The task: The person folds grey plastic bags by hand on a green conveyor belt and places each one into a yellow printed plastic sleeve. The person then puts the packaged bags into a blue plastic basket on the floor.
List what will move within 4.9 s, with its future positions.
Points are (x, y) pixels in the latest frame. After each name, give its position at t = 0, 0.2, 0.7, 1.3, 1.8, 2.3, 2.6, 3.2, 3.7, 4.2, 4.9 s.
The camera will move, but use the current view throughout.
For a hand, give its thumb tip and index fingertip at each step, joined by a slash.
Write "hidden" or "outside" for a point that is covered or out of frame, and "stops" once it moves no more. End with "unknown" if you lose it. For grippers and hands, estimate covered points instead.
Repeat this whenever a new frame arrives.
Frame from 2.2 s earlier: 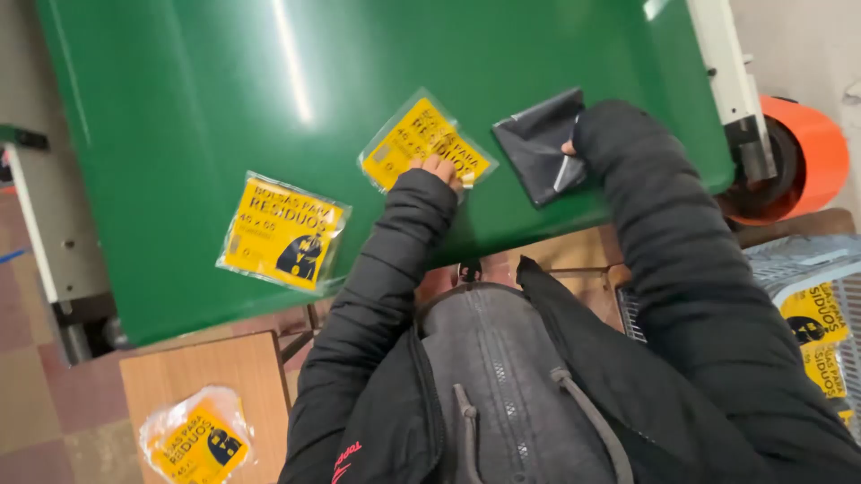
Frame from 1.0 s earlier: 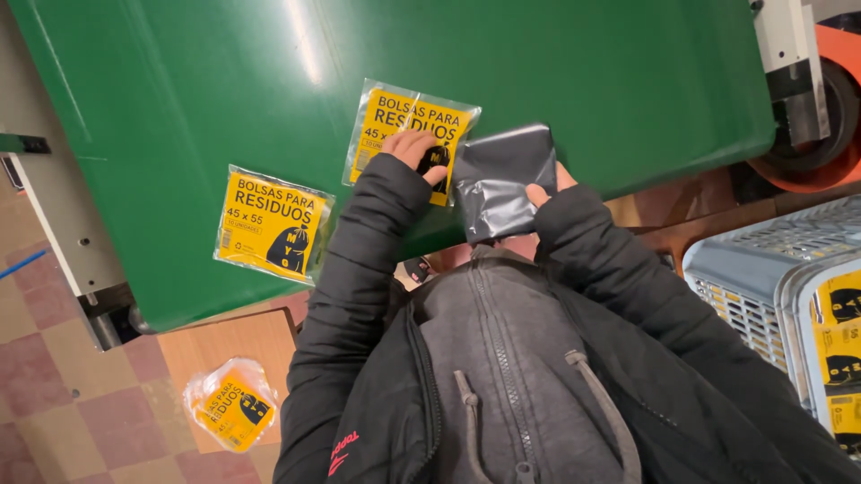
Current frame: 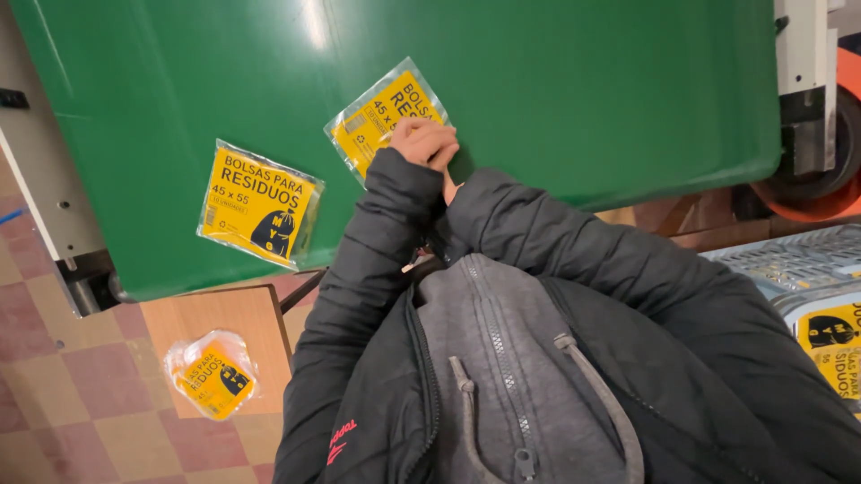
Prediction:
yellow printed sleeve with bag inside: (260, 203) (260, 203) (260, 203) (260, 203) (260, 203) (260, 203) (260, 203) hidden hidden hidden (467, 155)
yellow printed plastic sleeve: (390, 125) (398, 134) (385, 152) (405, 164) (395, 165) (409, 208) (378, 245) (302, 166) (301, 147) (321, 112) (467, 218)
grey plastic bag: (445, 222) (453, 229) (453, 235) (434, 240) (426, 236) (436, 251) (383, 255) hidden hidden hidden hidden
left hand: (450, 147)/(449, 139) (456, 175)/(456, 163) (440, 182)/(442, 155) (367, 221)/(371, 219) (366, 225)/(364, 229) (386, 276)/(390, 282) (329, 292)/(343, 313) (303, 200)/(300, 204) (324, 153)/(270, 118) (316, 150)/(258, 123) (428, 177)/(438, 156)
right hand: (463, 197)/(457, 162) (461, 196)/(456, 166) (453, 205)/(446, 180) (458, 183)/(455, 189) (456, 187)/(460, 193) (478, 217)/(487, 221) (427, 179)/(444, 196) (363, 121)/(370, 122) (369, 128)/(383, 133) (323, 109)/(322, 102) (512, 200)/(518, 164)

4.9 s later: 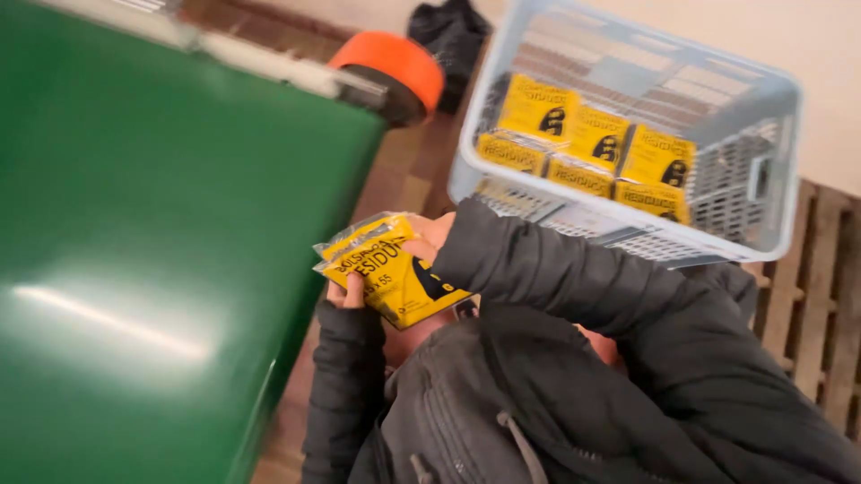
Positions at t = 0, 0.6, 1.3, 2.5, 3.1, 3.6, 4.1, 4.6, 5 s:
yellow printed plastic sleeve: (401, 278) (540, 148) hidden hidden hidden hidden hidden hidden hidden
grey plastic bag: hidden hidden (184, 161) (202, 117) (164, 94) (196, 85) (262, 119) (216, 144) (177, 113)
grey plastic bag: hidden hidden (24, 328) (24, 328) (24, 328) (24, 328) (24, 328) (24, 328) (114, 333)
left hand: (355, 272)/(352, 251) (315, 306)/(318, 309) (369, 292)/(326, 278) (160, 177)/(163, 188) (164, 159)/(199, 136) (270, 188)/(255, 181) (270, 148)/(271, 162) (266, 244)/(233, 241) (261, 372)/(236, 364)
right hand: (408, 244)/(394, 217) (577, 133)/(568, 145) (411, 260)/(381, 221) (205, 45)/(198, 33) (227, 41)/(209, 34) (307, 129)/(281, 117) (335, 122)/(330, 120) (322, 143)/(317, 116) (283, 299)/(250, 310)

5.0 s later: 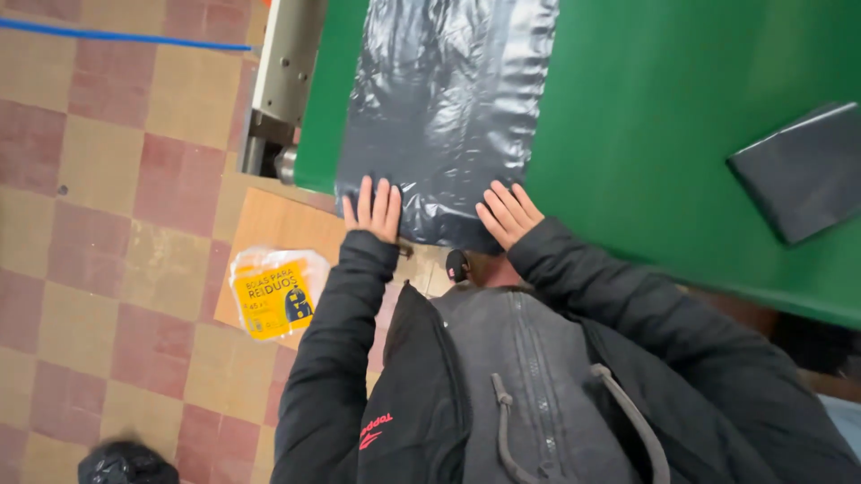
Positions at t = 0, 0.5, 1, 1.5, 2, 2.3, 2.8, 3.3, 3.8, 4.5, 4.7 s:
grey plastic bag: (448, 94) (488, 96) (495, 95) (492, 78) (505, 91) (524, 101) (506, 133) (480, 197) (534, 148) (537, 199) (550, 200)
yellow printed plastic sleeve: hidden hidden hidden hidden hidden hidden hidden hidden (256, 288) (352, 137) (444, 111)
left hand: (392, 218)/(393, 191) (400, 133)/(395, 124) (416, 18)/(402, 12) (355, 35)/(413, 19) (426, 157)/(422, 114) (450, 204)/(451, 197) (479, 118)/(465, 124) (471, 187)/(461, 185) (302, 279)/(287, 280) (390, 161)/(388, 157) (478, 150)/(472, 140)
right hand: (501, 231)/(482, 203) (582, 158)/(572, 133) (555, 32)/outside (572, 78)/(569, 71) (569, 136)/(560, 125) (481, 189)/(471, 155) (519, 193)/(532, 162) (515, 173)/(511, 147) (553, 139)/(572, 121) (578, 193)/(572, 168) (586, 203)/(578, 179)

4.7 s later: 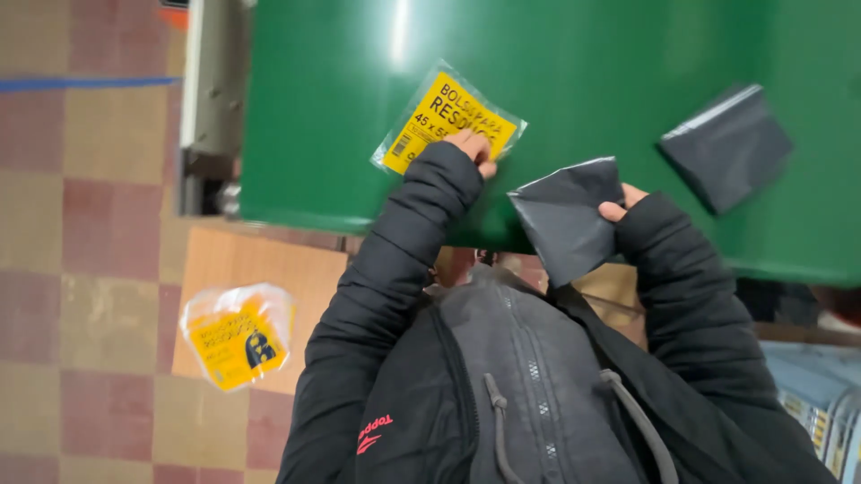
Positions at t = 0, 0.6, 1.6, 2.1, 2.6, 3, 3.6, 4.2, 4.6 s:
grey plastic bag: (568, 218) (558, 203) (510, 238) (499, 235) (495, 235) (503, 263) (497, 291) hidden hidden
yellow printed plastic sleeve: (448, 130) (495, 136) (518, 145) (479, 159) (472, 160) (492, 197) (449, 307) (376, 191) (405, 176)
yellow printed plastic sleeve: hidden hidden hidden hidden hidden hidden hidden (218, 317) (215, 288)
left hand: (487, 169)/(479, 158) (502, 164)/(494, 161) (522, 184)/(525, 172) (446, 227)/(428, 218) (439, 223)/(440, 225) (448, 252)/(442, 256) (428, 298)/(435, 304) (263, 304)/(255, 308) (241, 282)/(239, 282)
right hand: (597, 210)/(586, 184) (587, 199)/(586, 179) (523, 205)/(525, 186) (528, 178)/(523, 182) (530, 181)/(524, 189) (545, 227)/(547, 235) (549, 255)/(555, 264) (533, 161)/(543, 175) (704, 167)/(720, 152)

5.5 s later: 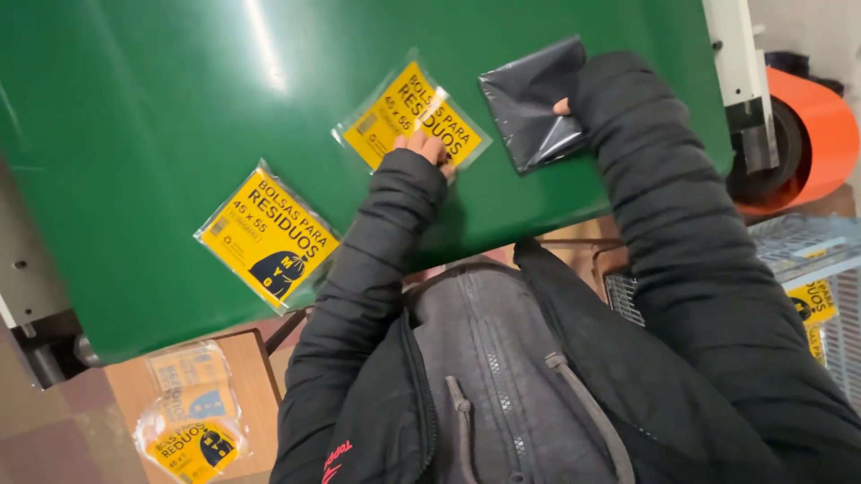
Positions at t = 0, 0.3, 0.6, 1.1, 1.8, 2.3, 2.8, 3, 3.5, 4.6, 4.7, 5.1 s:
grey plastic bag: (538, 105) (572, 153) (504, 210) (461, 223) (467, 231) (482, 226) (469, 241) (469, 241) (484, 268) hidden hidden hidden
yellow printed plastic sleeve: (412, 126) (417, 124) (415, 130) (416, 125) (423, 133) (415, 151) (411, 165) (413, 165) (458, 214) (294, 154) (292, 148) (296, 132)
left hand: (447, 168)/(438, 155) (446, 171)/(439, 162) (441, 170)/(438, 167) (461, 180)/(459, 162) (475, 180)/(479, 167) (450, 220)/(449, 207) (411, 242)/(404, 239) (409, 243)/(412, 248) (431, 276)/(425, 281) (292, 174)/(279, 156) (310, 152)/(281, 118) (334, 156)/(285, 104)
right hand: (570, 108)/(606, 79) (596, 153)/(585, 140) (537, 210)/(546, 192) (483, 212)/(487, 182) (468, 200)/(467, 176) (498, 181)/(496, 175) (486, 182)/(485, 188) (493, 186)/(493, 193) (526, 235)/(529, 239) (382, 159)/(387, 156) (385, 150)/(389, 149) (378, 150)/(389, 154)

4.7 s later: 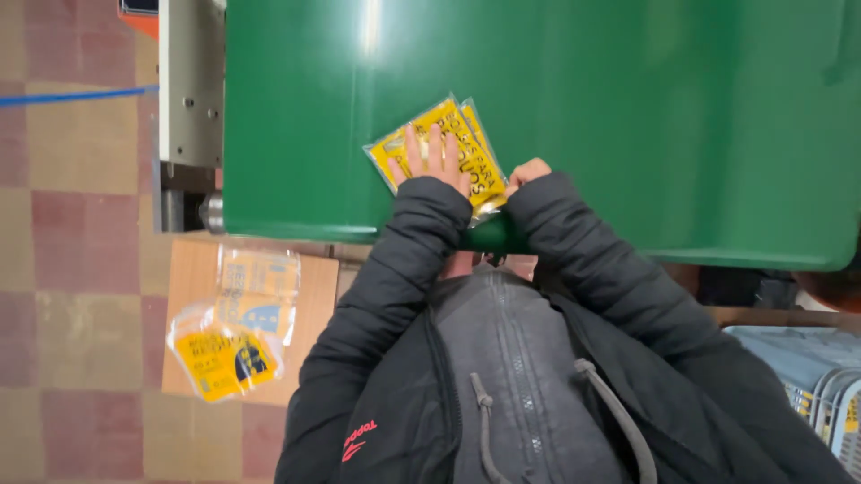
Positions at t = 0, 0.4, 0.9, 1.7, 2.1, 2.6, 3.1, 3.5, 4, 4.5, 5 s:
yellow printed plastic sleeve: (433, 161) (440, 147) (522, 189) (837, 424) (795, 428) hidden hidden hidden hidden hidden hidden
yellow printed plastic sleeve: (257, 292) (257, 292) (257, 292) (257, 292) (257, 292) (257, 292) (292, 264) (256, 328) (367, 362) (367, 362) hidden
grey plastic bag: hidden hidden hidden hidden hidden hidden hidden hidden hidden (772, 87) (678, 139)
left hand: (461, 176)/(449, 137) (487, 189)/(458, 126) (503, 201)/(502, 132) (581, 315)/(591, 299) (482, 306)/(462, 310) (419, 312)/(415, 311) (324, 279)/(320, 268) (289, 333)/(285, 329) (320, 350)/(297, 347) (579, 297)/(587, 255) (619, 296)/(617, 288)
right hand: (510, 187)/(514, 188) (499, 184)/(506, 189) (560, 257)/(569, 258) outside/(860, 462) (859, 416)/(844, 409) unknown

